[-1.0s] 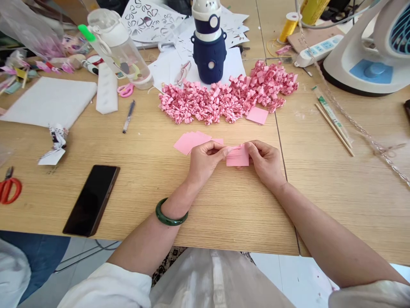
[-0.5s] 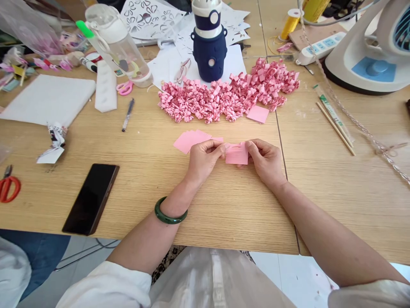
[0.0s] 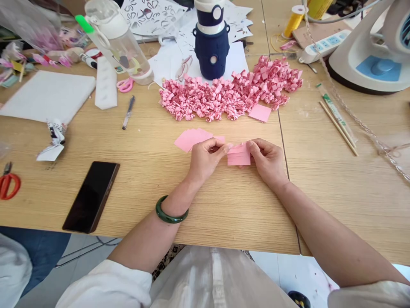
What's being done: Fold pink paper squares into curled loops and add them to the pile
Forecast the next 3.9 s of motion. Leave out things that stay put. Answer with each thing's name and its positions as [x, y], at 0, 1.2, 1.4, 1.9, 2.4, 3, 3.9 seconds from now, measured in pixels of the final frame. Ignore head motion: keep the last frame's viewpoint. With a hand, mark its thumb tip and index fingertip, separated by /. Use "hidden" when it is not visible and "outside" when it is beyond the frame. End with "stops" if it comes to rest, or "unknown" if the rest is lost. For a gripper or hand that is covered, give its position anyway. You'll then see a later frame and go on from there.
left hand: [233, 143]/[228, 150] [230, 141]/[231, 144] [230, 140]/[232, 143] [231, 142]/[233, 143] [232, 144]/[229, 147] stops
right hand: [245, 140]/[243, 150] [243, 140]/[242, 149] [243, 141]/[243, 150] [244, 140]/[242, 149] [243, 141]/[241, 150] [241, 143]/[240, 151] [236, 149]/[238, 152]

